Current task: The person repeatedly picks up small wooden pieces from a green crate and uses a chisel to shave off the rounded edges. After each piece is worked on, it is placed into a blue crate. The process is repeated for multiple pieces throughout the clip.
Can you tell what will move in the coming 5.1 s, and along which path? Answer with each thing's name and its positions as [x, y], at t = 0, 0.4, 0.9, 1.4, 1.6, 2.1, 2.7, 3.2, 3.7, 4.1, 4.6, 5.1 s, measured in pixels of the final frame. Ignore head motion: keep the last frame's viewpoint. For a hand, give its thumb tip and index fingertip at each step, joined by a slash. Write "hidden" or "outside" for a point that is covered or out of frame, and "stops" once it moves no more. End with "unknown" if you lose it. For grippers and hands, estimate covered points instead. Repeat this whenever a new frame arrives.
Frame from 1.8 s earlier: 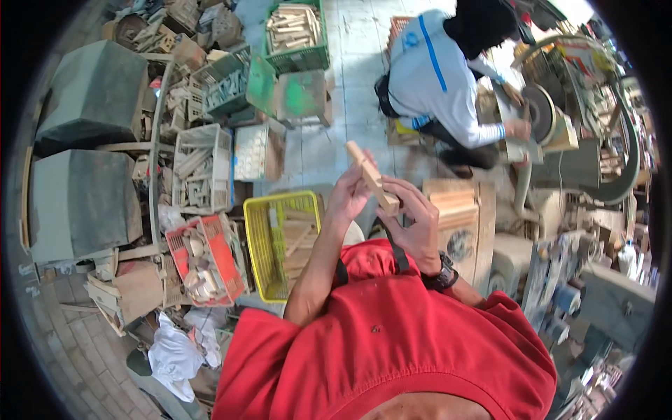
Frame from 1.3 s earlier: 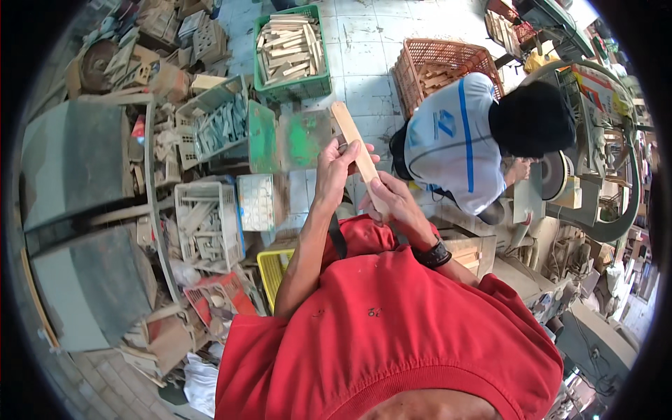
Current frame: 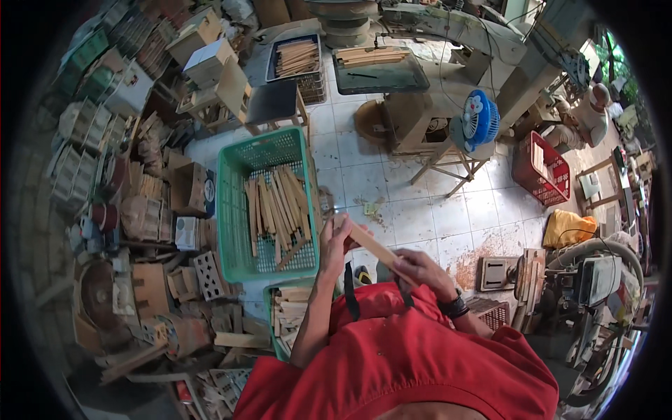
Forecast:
short rounded wooden piece with side holes: [376, 248] [349, 111] [335, 43] [342, 42] [340, 44] [336, 59] [362, 57] [351, 42] [319, 71] [328, 63] [321, 55] [318, 55]
long flat wooden slat: hidden hidden hidden hidden hidden hidden hidden hidden [329, 47] [315, 48] [310, 58] [310, 59]
left hand: [349, 221]/[348, 215] [332, 97]/[333, 102] [332, 36]/[335, 41] [343, 36]/[349, 43] [341, 40]/[350, 39] [324, 45]/[336, 41] [319, 60]/[327, 60] [341, 57]/[347, 54] [338, 32]/[352, 28] [326, 42]/[341, 35] [328, 49]/[336, 47] [327, 48]/[335, 48]
right hand: [396, 261]/[390, 264] [363, 107]/[357, 116] [341, 39]/[336, 45] [333, 46]/[341, 49] [332, 50]/[338, 53] [320, 63]/[327, 65] [349, 68]/[351, 66] [339, 53]/[340, 52] [305, 69]/[309, 72] [315, 65]/[326, 68] [305, 60]/[315, 58] [304, 61]/[313, 58]

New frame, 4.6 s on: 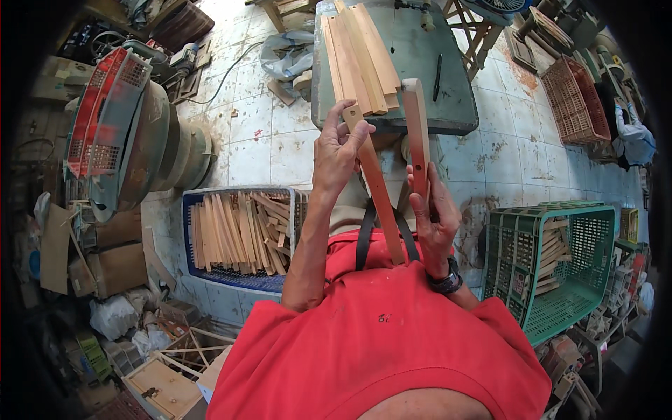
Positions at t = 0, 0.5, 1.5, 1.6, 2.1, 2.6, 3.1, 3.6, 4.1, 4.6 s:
short rounded wooden piece with side holes: [417, 142] [390, 154] [372, 146] [371, 149] [377, 167] [378, 172] [382, 174] stops
long flat wooden slat: [376, 184] [371, 187] [367, 174] [365, 174] [371, 189] [371, 194] [373, 189] stops
left hand: [365, 124]/[352, 104] [350, 127]/[341, 110] [357, 99]/[340, 75] [354, 101]/[337, 79] [362, 117]/[349, 94] [364, 121]/[351, 98] [372, 126]/[357, 97] [376, 125]/[363, 97] [380, 123]/[368, 95] [375, 118]/[362, 94]
right hand: [412, 194]/[428, 163] [395, 202]/[407, 170] [374, 173]/[376, 136] [372, 178]/[376, 137] [395, 185]/[369, 172] [395, 202]/[372, 178] [396, 209]/[370, 191] [404, 195]/[378, 197] stops

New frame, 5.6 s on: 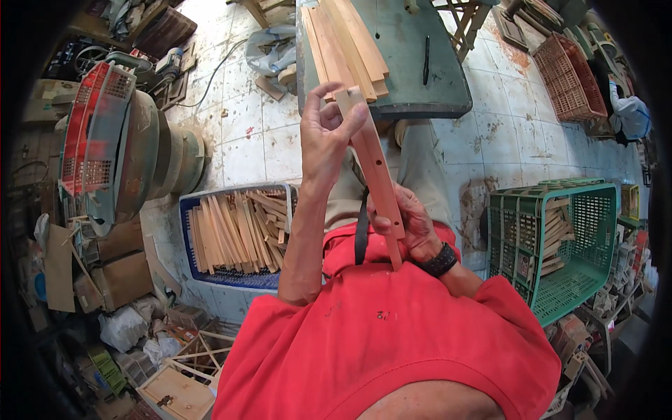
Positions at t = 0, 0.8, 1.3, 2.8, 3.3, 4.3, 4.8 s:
short rounded wooden piece with side holes: [377, 164] [352, 148] [359, 152] [367, 160] [370, 163] [374, 154] [375, 152]
long flat wooden slat: [370, 181] [355, 171] [364, 177] [376, 205] [377, 209] [373, 202] [372, 202]
black pen: [426, 61] [426, 61] [426, 61] [462, 116] [445, 128] [426, 77] [385, 64]
left hand: [366, 104]/[345, 86] [349, 132]/[353, 104] [363, 126]/[356, 112] [376, 147]/[371, 121] [379, 150]/[377, 123] [390, 139]/[369, 135] [390, 138]/[372, 132]
right hand: [401, 186]/[375, 190] [378, 195]/[379, 163] [379, 194]/[374, 167] [418, 100]/[403, 88] [388, 115]/[385, 102] [374, 95]/[377, 93] [352, 97]/[365, 91]

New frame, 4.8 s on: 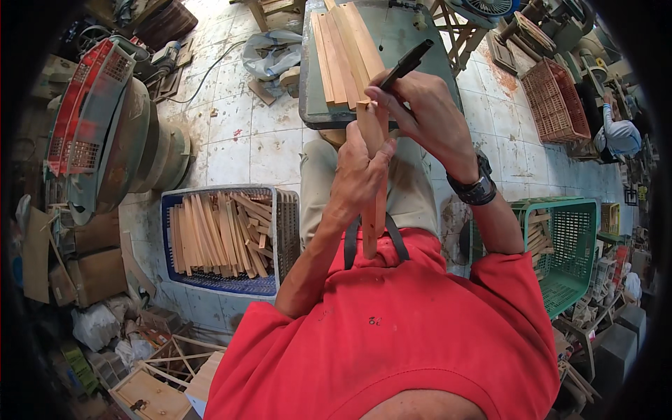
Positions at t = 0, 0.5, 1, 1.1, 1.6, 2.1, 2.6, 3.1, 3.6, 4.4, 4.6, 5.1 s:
short rounded wooden piece with side holes: [375, 153] [372, 153] [367, 160] [363, 158] [440, 153] [495, 121] [447, 180] [377, 170] [377, 172] [381, 174] stops
long flat wooden slat: [369, 202] [368, 204] [369, 206] [366, 191] [369, 184] [425, 154] [346, 143] [370, 182] [370, 190] [373, 187] [375, 187] [372, 183]
black pen: [401, 68] [385, 61] [400, 216] [376, 195] [437, 199] [493, 146] [453, 204] [400, 202] [404, 186] [411, 200] [412, 203] [415, 209]
left hand: [392, 140]/[374, 134] [392, 141]/[370, 132] [377, 143]/[371, 129] [383, 151]/[367, 132] [385, 168]/[378, 144] [387, 211]/[389, 182] [332, 85]/[321, 58] [373, 125]/[361, 98] [374, 128]/[363, 105] [380, 127]/[370, 100] [381, 129]/[372, 101] [379, 140]/[368, 105]
right hand: [368, 95]/[377, 92] [367, 88]/[378, 85] [383, 183]/[388, 166] [366, 190]/[378, 166] [419, 160]/[429, 146] [477, 112]/[487, 104] [441, 176]/[441, 167] [363, 180]/[366, 163] [369, 171]/[360, 163] [394, 184]/[361, 182] [397, 190]/[362, 188] [396, 196]/[367, 195]

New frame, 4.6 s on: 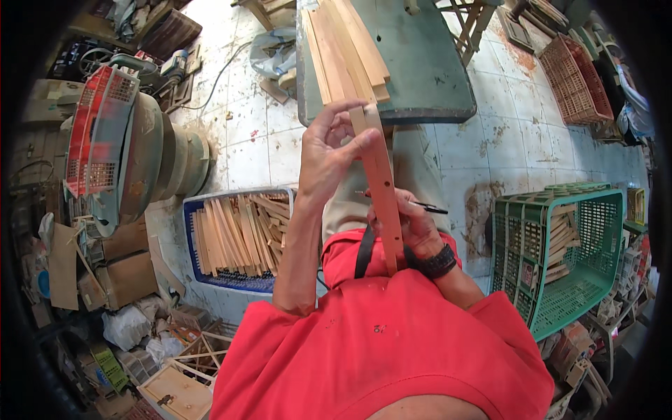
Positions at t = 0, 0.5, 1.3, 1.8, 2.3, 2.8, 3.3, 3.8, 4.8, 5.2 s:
short rounded wooden piece with side holes: [385, 181] [382, 186] [383, 184] [381, 184] [365, 180] [374, 186] [379, 185] [383, 185] [395, 178] [392, 178]
long flat wooden slat: [377, 194] [370, 192] [372, 192] [370, 193] [361, 200] [382, 223] [385, 226] [388, 228] [389, 216] [388, 216]
black pen: [422, 206] [424, 213] [426, 213] [425, 215] [415, 245] [468, 169] [471, 131] [478, 144] [402, 46] [389, 42]
left hand: [376, 133]/[364, 103] [372, 148]/[357, 109] [374, 149]/[359, 110] [370, 147]/[355, 107] [368, 160]/[357, 137] [377, 168]/[372, 144] unknown
right hand: [402, 195]/[368, 192] [400, 202]/[371, 202] [401, 203]/[372, 198] [399, 200]/[371, 198] [377, 219]/[371, 196] [424, 147]/[413, 112] [394, 123]/[391, 116] [407, 130]/[405, 124] [360, 108]/[384, 95] [367, 87]/[390, 84]

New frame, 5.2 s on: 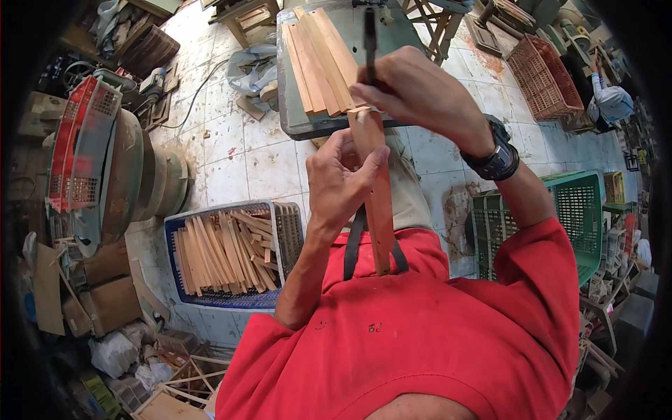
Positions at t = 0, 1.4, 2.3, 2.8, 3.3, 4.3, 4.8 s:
short rounded wooden piece with side holes: [375, 172] [400, 159] [539, 187] [564, 249] [558, 197] [377, 159] [370, 148]
long flat wooden slat: [374, 208] [381, 134] [533, 164] [559, 234] hidden hidden hidden
black pen: [370, 47] [424, 210] [523, 223] hidden hidden [410, 229] [395, 223]
long flat wooden slat: hidden hidden [310, 69] [315, 75] [342, 107] [356, 165] [363, 173]
left hand: [383, 149]/[371, 136] [377, 105]/[379, 95] [313, 47]/[298, 48] [311, 45]/[311, 43] [332, 82]/[343, 79] [326, 103]/[313, 81] [351, 112]/[339, 81]
right hand: [351, 87]/[370, 85] [395, 198]/[411, 177] [518, 188]/[521, 191] [549, 254]/[555, 244] [553, 211]/[543, 194] [374, 204]/[380, 183] [363, 186]/[367, 176]

